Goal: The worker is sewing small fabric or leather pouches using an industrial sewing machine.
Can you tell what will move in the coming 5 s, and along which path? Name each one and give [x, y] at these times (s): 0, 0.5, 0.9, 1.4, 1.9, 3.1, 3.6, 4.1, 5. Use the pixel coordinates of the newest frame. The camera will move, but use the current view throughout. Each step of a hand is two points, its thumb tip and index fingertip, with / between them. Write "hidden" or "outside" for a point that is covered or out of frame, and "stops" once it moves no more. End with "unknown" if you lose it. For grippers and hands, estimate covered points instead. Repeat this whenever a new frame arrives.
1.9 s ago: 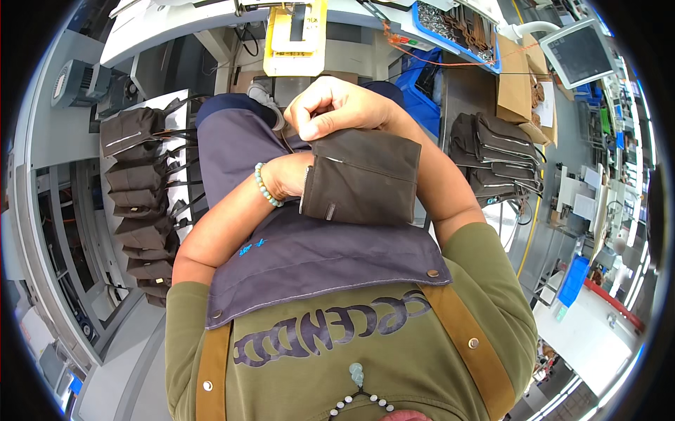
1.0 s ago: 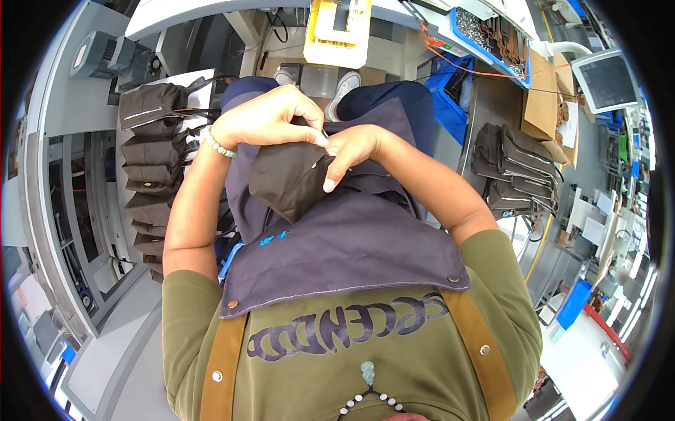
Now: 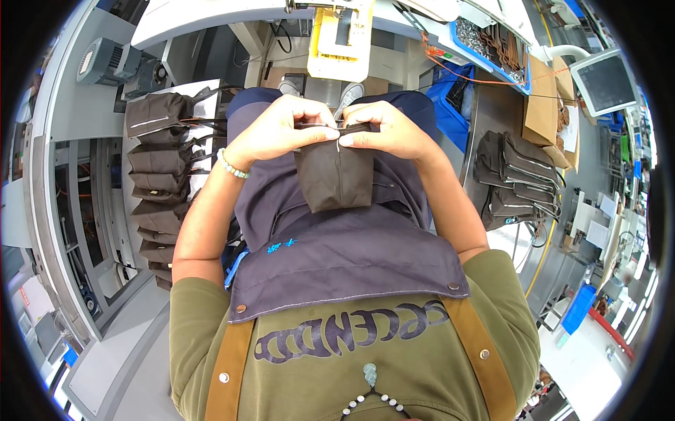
dark brown zippered pouch with strap: [335, 171] [335, 166] [359, 149] [330, 97] [335, 76] [332, 80] stops
left hand: [333, 138]/[330, 140] [336, 124]/[329, 134] [325, 106]/[323, 116] [313, 52]/[303, 64] [312, 27]/[314, 23] [301, 29]/[306, 25] [291, 36]/[290, 34] [296, 39]/[292, 36] [293, 39]/[297, 34]
right hand: [346, 147]/[345, 140] [354, 133]/[357, 134] [387, 100]/[388, 105] [371, 65]/[372, 74] [378, 29]/[361, 17] [383, 42]/[371, 33] [384, 37]/[374, 34] [383, 39]/[374, 36] [379, 32]/[373, 39]

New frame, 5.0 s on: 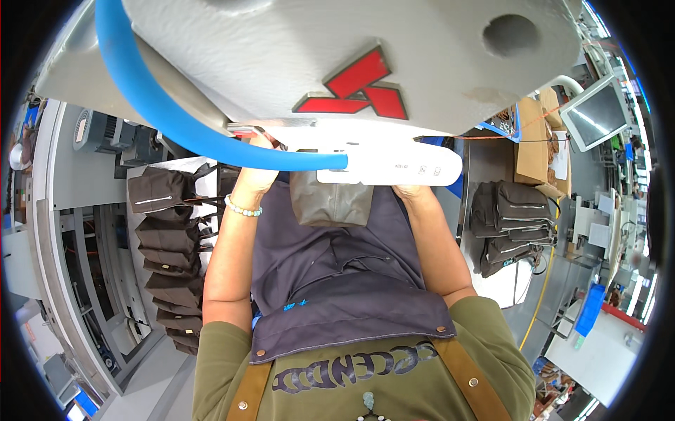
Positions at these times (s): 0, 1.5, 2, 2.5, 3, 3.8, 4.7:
dark brown zippered pouch with strap: [331, 197] [336, 187] [350, 209] [380, 196] [375, 200] [328, 201] [352, 189]
left hand: [290, 144]/[293, 136] [287, 142]/[298, 136] [286, 220]/[319, 216] [320, 188]/[269, 176] [314, 179]/[263, 166] [306, 242]/[298, 227] [352, 206]/[349, 172]
right hand: [377, 144]/[371, 149] [377, 139]/[362, 135] [345, 222]/[338, 203] [455, 264]/[383, 214] [436, 269]/[372, 226] [350, 256]/[352, 248] [364, 141]/[354, 126]

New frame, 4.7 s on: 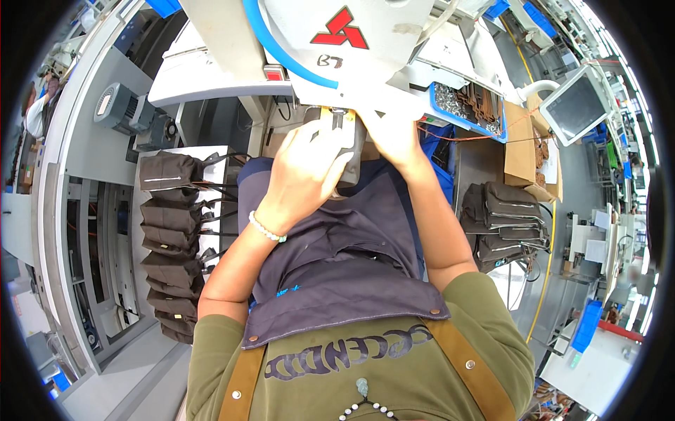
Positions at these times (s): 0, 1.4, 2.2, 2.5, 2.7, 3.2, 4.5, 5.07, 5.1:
dark brown zippered pouch with strap: [346, 147] [349, 150] [347, 156] [352, 153] [352, 155] [352, 157] [329, 145] [336, 149] [336, 149]
left hand: [345, 164]/[344, 133] [346, 160]/[338, 123] [347, 161]/[340, 125] [349, 166]/[349, 135] [352, 162]/[353, 132] [352, 166]/[349, 129] [311, 157]/[305, 143] [308, 139]/[320, 119] [312, 139]/[324, 118]
right hand: [357, 109]/[349, 97] [346, 104]/[346, 103] [357, 116]/[334, 98] [357, 115]/[334, 97] [357, 114]/[338, 98] [357, 117]/[339, 100] [349, 96]/[341, 84] [429, 60]/[417, 34] [421, 57]/[413, 29]

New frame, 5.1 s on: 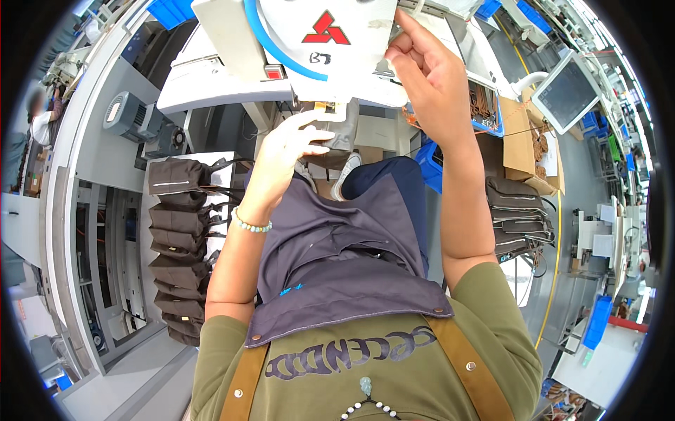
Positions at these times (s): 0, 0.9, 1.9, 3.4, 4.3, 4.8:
dark brown zippered pouch with strap: [335, 135] [335, 135] [335, 135] [331, 147] [310, 214] [305, 203]
leather tab with metal D-ring: [329, 114] [329, 114] [329, 114] [329, 114] [312, 188] [300, 183]
left hand: [310, 132]/[322, 115] [340, 173]/[342, 140] [356, 181]/[357, 153] [311, 105]/[308, 99] [300, 190]/[286, 193] [289, 180]/[285, 182]
right hand: [401, 52]/[394, 29] [356, 108]/[336, 91] [354, 106]/[347, 94] [356, 110]/[351, 107] [348, 187]/[348, 187] [384, 102]/[384, 90]

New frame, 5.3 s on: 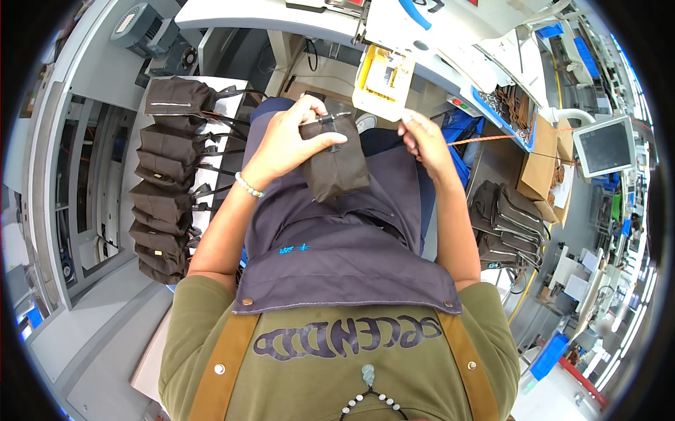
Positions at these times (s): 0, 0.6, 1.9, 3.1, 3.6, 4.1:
dark brown zippered pouch with strap: [335, 158] [311, 139] [325, 181] [338, 192] [338, 194] [371, 246]
leather tab with metal D-ring: [329, 128] [307, 119] [315, 165] [335, 163] [338, 164] [443, 191]
thread burner with orange cord: [407, 128] [354, 110] hidden hidden hidden hidden
left hand: [339, 135]/[323, 122] [315, 104]/[316, 97] [307, 132]/[312, 138] [333, 172]/[337, 134] [335, 179]/[333, 124] [350, 228]/[371, 172]
right hand: [407, 117]/[394, 114] [338, 102]/[331, 87] [357, 117]/[351, 112] [345, 142]/[339, 150] [346, 144]/[343, 151] [468, 218]/[426, 214]

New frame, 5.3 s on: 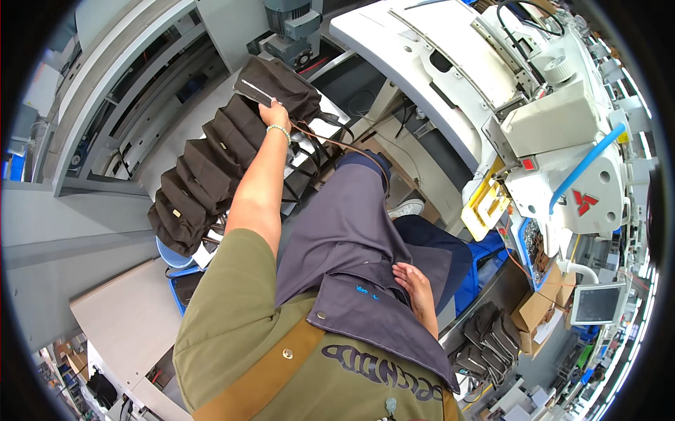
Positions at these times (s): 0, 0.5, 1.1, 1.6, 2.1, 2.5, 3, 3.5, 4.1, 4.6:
dark brown zippered pouch with strap: [269, 86] [296, 90] [317, 98] [318, 114] [408, 179] stops
dark brown zippered pouch with strap: hidden hidden hidden [512, 341] [509, 336] [464, 322] [424, 292] [471, 290] [430, 276] [433, 294]
left hand: [274, 97]/[268, 98] [288, 113]/[279, 104] [294, 101]/[269, 97] [288, 118]/[271, 101] [332, 135]/[334, 123] [429, 257]/[441, 256] [421, 242]/[404, 247] [434, 237]/[432, 248] [426, 219]/[423, 239] [442, 234]/[430, 250]
right hand: [410, 267]/[399, 264] [406, 268]/[397, 264] [401, 268]/[393, 264] [502, 328]/[502, 320] [510, 340]/[507, 347] [467, 302]/[470, 305] [443, 274]/[425, 268] [509, 267]/[497, 270] [496, 362]/[494, 371] [485, 362]/[486, 362]

